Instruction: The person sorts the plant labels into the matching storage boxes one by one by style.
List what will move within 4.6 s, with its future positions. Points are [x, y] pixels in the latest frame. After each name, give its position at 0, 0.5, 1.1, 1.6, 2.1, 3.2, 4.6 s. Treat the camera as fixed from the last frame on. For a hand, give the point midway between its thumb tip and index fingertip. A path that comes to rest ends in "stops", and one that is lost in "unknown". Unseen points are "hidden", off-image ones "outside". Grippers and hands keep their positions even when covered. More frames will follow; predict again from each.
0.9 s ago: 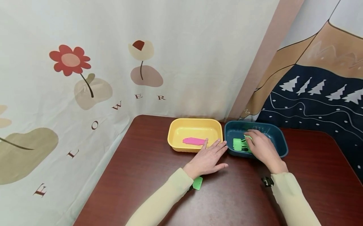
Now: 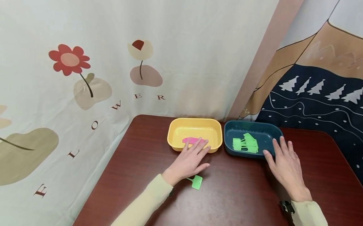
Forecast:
green T-shaped plant label: [196, 182] [196, 182] [196, 182] [196, 182] [196, 183] [205, 178] [251, 145]
left hand: [205, 157] [189, 169] [181, 179] [179, 178] [179, 175] [185, 174] [232, 147]

